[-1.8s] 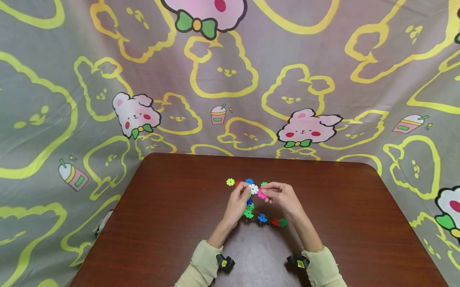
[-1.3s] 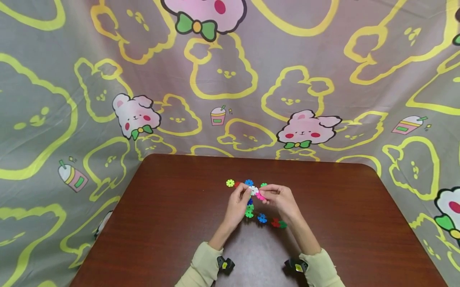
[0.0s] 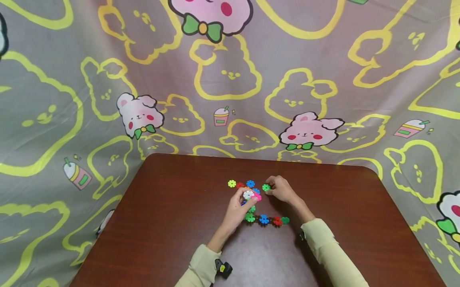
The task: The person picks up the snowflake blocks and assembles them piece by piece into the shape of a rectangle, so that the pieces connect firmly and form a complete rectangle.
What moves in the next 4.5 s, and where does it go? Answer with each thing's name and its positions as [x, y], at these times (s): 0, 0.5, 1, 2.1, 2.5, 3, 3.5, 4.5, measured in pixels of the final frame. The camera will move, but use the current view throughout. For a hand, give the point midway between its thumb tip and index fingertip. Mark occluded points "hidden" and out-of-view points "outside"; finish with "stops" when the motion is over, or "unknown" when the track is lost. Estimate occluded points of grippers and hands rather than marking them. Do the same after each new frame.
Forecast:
pink snowflake block: [257, 197] [256, 196] [256, 196] [255, 195] [256, 196] [256, 197] [250, 199] [246, 198]
green snowflake block: [266, 187] [267, 188] [269, 192] [264, 198] [264, 198] [264, 199] [258, 200] [254, 197]
right hand: [266, 188] [268, 189] [269, 194] [264, 199] [263, 198] [263, 198] [259, 196] [259, 190]

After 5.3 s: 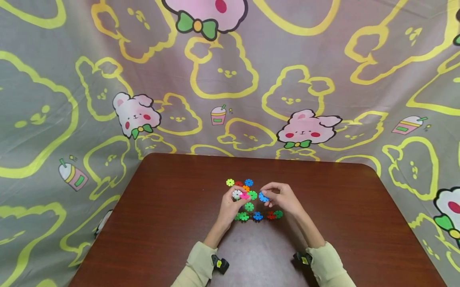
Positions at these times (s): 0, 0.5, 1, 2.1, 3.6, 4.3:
right hand: [261, 193] [260, 194] [260, 194] [259, 194] [255, 183] [256, 186]

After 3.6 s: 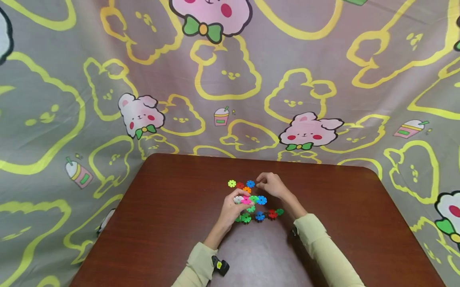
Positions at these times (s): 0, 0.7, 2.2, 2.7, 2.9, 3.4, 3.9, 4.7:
pink snowflake block: [247, 201] [245, 200] [244, 199] [243, 198] [242, 198] [243, 199] [239, 196] [236, 194]
green snowflake block: [254, 199] [253, 199] [251, 196] [250, 196] [250, 196] [250, 196] [246, 193] [243, 192]
blue snowflake block: [262, 200] [261, 200] [259, 196] [258, 196] [257, 196] [258, 196] [254, 193] [251, 191]
blue snowflake block: [251, 184] [256, 187] [269, 193] [266, 194] [266, 194] [266, 195] [261, 192] [258, 190]
left hand: [252, 201] [251, 200] [249, 199] [248, 198] [249, 198] [248, 200] [245, 193] [242, 193]
right hand: [257, 184] [257, 187] [270, 193] [268, 197] [268, 197] [267, 197] [264, 196] [248, 189]

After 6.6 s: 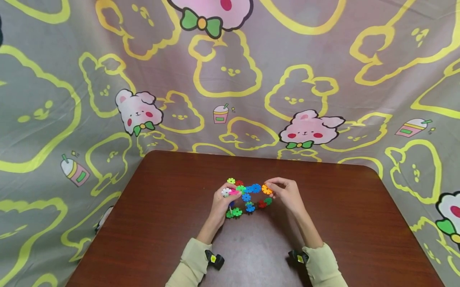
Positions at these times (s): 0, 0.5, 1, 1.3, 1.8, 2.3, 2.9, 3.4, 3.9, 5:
blue snowflake block: [256, 188] [257, 190] [259, 193] [260, 192] [257, 190] [257, 190] [257, 190] [249, 187] stops
orange snowflake block: [267, 189] [266, 191] [267, 195] [267, 193] [265, 189] [265, 189] [266, 189] [257, 185] [254, 184] [258, 183]
blue snowflake block: [247, 198] [247, 198] [247, 198] [247, 198] [247, 198] [247, 198] [247, 198] [245, 197] [254, 191] [268, 180]
right hand: [266, 184] [265, 186] [264, 187] [264, 186] [268, 183] [267, 183] [268, 183] [247, 196] [255, 189] [271, 181]

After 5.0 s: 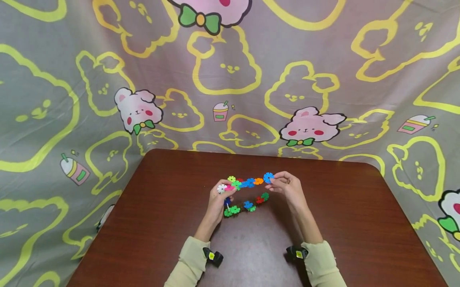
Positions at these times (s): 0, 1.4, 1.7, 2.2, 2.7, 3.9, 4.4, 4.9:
multicolored snowflake block assembly: [240, 204] [241, 205] [241, 205] [241, 205] [241, 205] [248, 226] stops
pink snowflake block: [229, 187] [230, 189] [231, 189] [231, 189] [231, 189] [236, 220] [233, 233] [233, 234]
green snowflake block: [236, 185] [237, 186] [238, 185] [238, 185] [238, 185] [240, 212] [235, 225] [235, 225]
blue snowflake block: [244, 184] [244, 185] [245, 185] [245, 184] [245, 184] [245, 206] [237, 217] [237, 217]
blue snowflake block: [250, 183] [251, 183] [251, 183] [252, 182] [252, 182] [248, 199] [238, 210] [238, 210]
orange snowflake block: [258, 181] [259, 181] [259, 180] [259, 180] [259, 180] [252, 193] [240, 202] [240, 202]
blue snowflake block: [269, 178] [266, 177] [266, 177] [267, 177] [266, 177] [254, 187] [241, 196] [241, 195]
left hand: [234, 187] [236, 188] [237, 189] [237, 187] [237, 187] [242, 204] [241, 196] [241, 193]
right hand: [271, 179] [267, 176] [266, 176] [266, 177] [267, 178] [256, 186] [248, 192] [251, 200]

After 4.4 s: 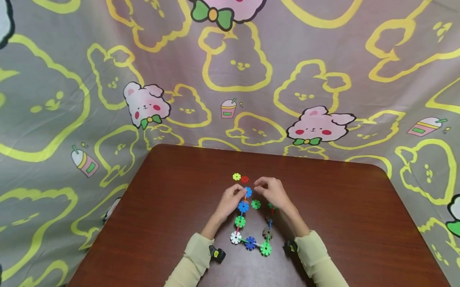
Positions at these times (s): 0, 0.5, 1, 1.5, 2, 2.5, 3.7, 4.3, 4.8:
green snowflake block: [256, 204] [256, 196] [259, 189] [259, 189] [256, 193] [255, 193] [252, 193] stops
red snowflake block: [245, 179] [245, 179] [245, 179] [245, 179] [245, 179] [245, 179] [245, 179] [245, 179] [256, 182]
right hand: [254, 189] [256, 197] [260, 188] [261, 189] [258, 195] [255, 196] [256, 182] [246, 179] [259, 179]

